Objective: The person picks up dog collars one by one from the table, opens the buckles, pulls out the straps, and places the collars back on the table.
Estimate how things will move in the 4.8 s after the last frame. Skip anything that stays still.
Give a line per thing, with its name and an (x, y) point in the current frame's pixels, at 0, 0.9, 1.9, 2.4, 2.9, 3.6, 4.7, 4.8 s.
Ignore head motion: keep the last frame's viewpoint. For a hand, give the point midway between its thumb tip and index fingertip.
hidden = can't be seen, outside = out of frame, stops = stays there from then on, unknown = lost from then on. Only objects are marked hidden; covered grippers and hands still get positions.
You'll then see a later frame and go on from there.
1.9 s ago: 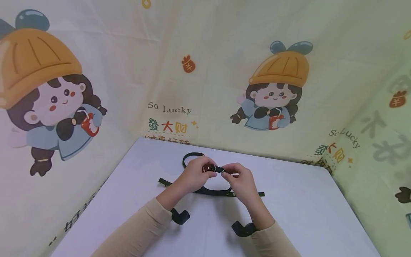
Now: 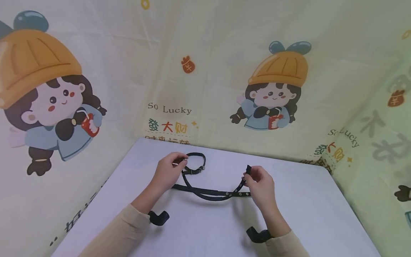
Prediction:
dark green dog collar: (211, 198) (211, 185) (209, 200) stops
left hand: (187, 160) (167, 160) (161, 185) (156, 187) (156, 186) (153, 185) (153, 188) (153, 188)
right hand: (246, 174) (261, 176) (265, 194) (263, 201) stops

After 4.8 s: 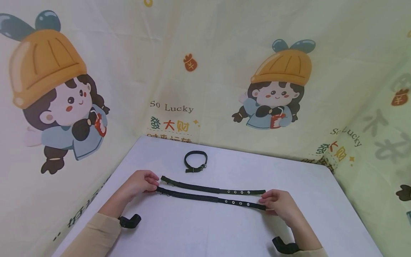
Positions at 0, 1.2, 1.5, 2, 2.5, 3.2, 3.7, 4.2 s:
left hand: (155, 187) (165, 168) (173, 167) (182, 165) (188, 164) (192, 169) (194, 170) (198, 168)
right hand: (264, 202) (252, 183) (243, 177) (228, 171) (215, 168) (204, 169) (201, 172) (206, 172)

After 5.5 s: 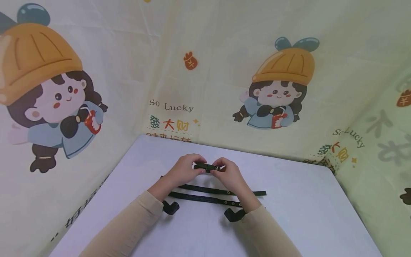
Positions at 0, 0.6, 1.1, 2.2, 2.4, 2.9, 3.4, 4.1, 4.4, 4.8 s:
right hand: (211, 170) (214, 171) (214, 169) (215, 168) (215, 168) (215, 165) (216, 162) (215, 165) (217, 164) (219, 164)

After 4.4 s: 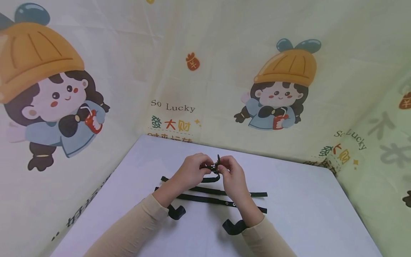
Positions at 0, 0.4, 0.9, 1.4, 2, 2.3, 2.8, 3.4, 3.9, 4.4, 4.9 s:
dark green dog collar: (211, 173) (211, 175) (211, 175) (212, 176) (211, 173) (212, 174) (212, 174) (213, 175) (215, 181) (214, 183) (214, 193)
left hand: (212, 170) (211, 171) (211, 174) (212, 172) (214, 166) (214, 166) (211, 164) (209, 162) (214, 166) (211, 167) (198, 161)
right hand: (218, 164) (220, 164) (220, 164) (218, 165) (216, 169) (219, 169) (223, 170) (225, 171) (220, 170) (220, 172) (233, 167)

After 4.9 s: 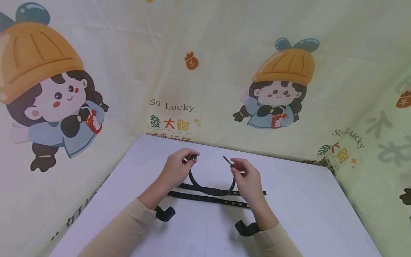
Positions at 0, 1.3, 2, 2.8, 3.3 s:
dark green dog collar: (213, 191) (208, 201) (206, 214) stops
left hand: (197, 159) (163, 179) (155, 196) (152, 196) (152, 176)
right hand: (232, 165) (259, 192) (259, 215) (266, 215) (268, 192)

